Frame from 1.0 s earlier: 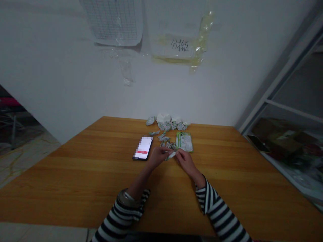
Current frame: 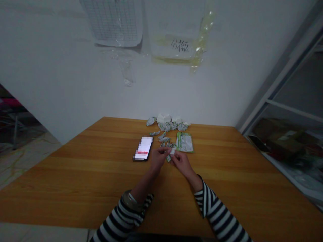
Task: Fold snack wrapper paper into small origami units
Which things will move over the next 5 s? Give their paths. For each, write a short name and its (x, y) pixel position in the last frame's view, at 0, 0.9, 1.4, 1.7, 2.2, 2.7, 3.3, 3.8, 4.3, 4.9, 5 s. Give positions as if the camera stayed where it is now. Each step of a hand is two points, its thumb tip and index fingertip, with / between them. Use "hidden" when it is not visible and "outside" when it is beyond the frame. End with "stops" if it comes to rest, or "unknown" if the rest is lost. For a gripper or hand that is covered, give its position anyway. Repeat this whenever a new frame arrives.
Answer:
small white and green wrapper paper piece: (171, 154) (171, 154) (173, 151) (173, 150) (174, 151) (176, 152) (176, 150) (176, 149) (174, 149) (175, 155) (176, 155)
left hand: (171, 151)/(171, 149) (171, 148)/(169, 147) (175, 151)/(174, 152) (174, 150)/(174, 151) (173, 149)/(172, 151) (174, 153)/(175, 151) (179, 159)/(177, 145) (177, 153)/(176, 142) (173, 150)/(176, 145) (175, 151)/(179, 151) (176, 152)/(176, 158)
right hand: (170, 155)/(172, 161) (172, 159)/(170, 150) (177, 150)/(179, 154) (176, 150)/(177, 153) (177, 151)/(179, 155) (177, 152)/(178, 153) (180, 151)/(181, 150) (178, 154)/(177, 144) (174, 153)/(172, 162) (177, 152)/(175, 156) (178, 151)/(176, 154)

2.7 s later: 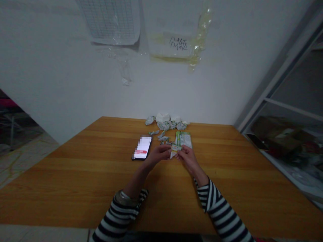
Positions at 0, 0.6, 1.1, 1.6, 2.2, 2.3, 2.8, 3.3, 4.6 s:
left hand: (173, 152)/(174, 150) (178, 157)/(176, 144) (176, 152)/(175, 141) (172, 149)/(175, 144) (174, 150)/(178, 150) (175, 151)/(175, 157) (171, 150)/(172, 148) (174, 155)/(174, 146) (171, 148)/(174, 147)
right hand: (176, 151)/(177, 152) (178, 150)/(179, 149) (177, 153)/(176, 143) (173, 152)/(171, 161) (176, 151)/(174, 155) (177, 150)/(175, 153) (173, 156)/(171, 147) (175, 156)/(173, 147) (177, 149)/(176, 148)

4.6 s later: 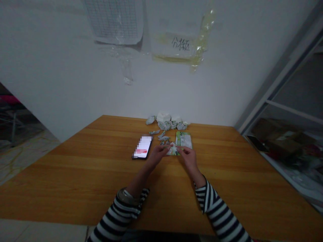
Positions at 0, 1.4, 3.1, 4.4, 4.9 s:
left hand: (171, 148)/(174, 147) (171, 150)/(171, 144) (173, 150)/(172, 158) (175, 154)/(174, 159) (175, 153)/(175, 156)
right hand: (177, 149)/(176, 148) (176, 152)/(176, 146) (173, 155)/(176, 153) (171, 156)/(173, 155) (176, 149)/(176, 155)

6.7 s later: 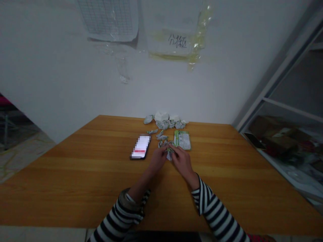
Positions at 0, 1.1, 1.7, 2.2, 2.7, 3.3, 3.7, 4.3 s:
left hand: (169, 153)/(173, 151) (171, 148)/(173, 147) (172, 149)/(173, 144) (174, 153)/(177, 147) (172, 152)/(172, 150) (172, 152)/(171, 152) (172, 152)/(171, 155) (173, 152)/(173, 155)
right hand: (171, 154)/(168, 145) (172, 151)/(173, 148) (175, 149)/(175, 147) (174, 150)/(174, 148) (172, 152)/(170, 150) (173, 152)/(172, 153) (173, 150)/(173, 152) (176, 150)/(176, 153)

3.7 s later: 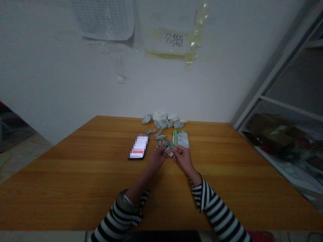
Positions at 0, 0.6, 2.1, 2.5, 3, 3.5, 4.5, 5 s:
left hand: (170, 152)/(170, 154) (171, 151)/(172, 155) (169, 152)/(170, 147) (170, 153)/(171, 149) (169, 146)/(169, 144) (167, 146)/(168, 144) (167, 146)/(164, 142) (172, 151)/(170, 151)
right hand: (171, 149)/(171, 151) (174, 149)/(175, 152) (174, 152)/(173, 147) (175, 152)/(176, 150) (174, 147)/(174, 149) (171, 150)/(172, 144) (173, 148)/(174, 148) (171, 151)/(174, 148)

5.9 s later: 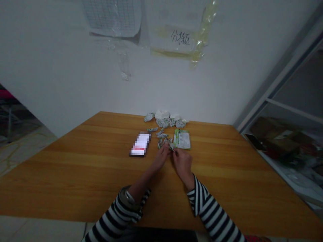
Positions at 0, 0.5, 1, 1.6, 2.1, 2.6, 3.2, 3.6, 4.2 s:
small white and green wrapper paper piece: (172, 149) (165, 156) (170, 150) (171, 150) (172, 149) (173, 152) (172, 149) (169, 150) (169, 154)
right hand: (174, 152)/(171, 150) (167, 158)/(165, 151) (173, 149)/(173, 152) (173, 147)/(174, 150) (174, 148)/(177, 146) (173, 149)/(172, 146) (176, 149)/(172, 148) (169, 151)/(172, 148) (169, 151)/(169, 153)

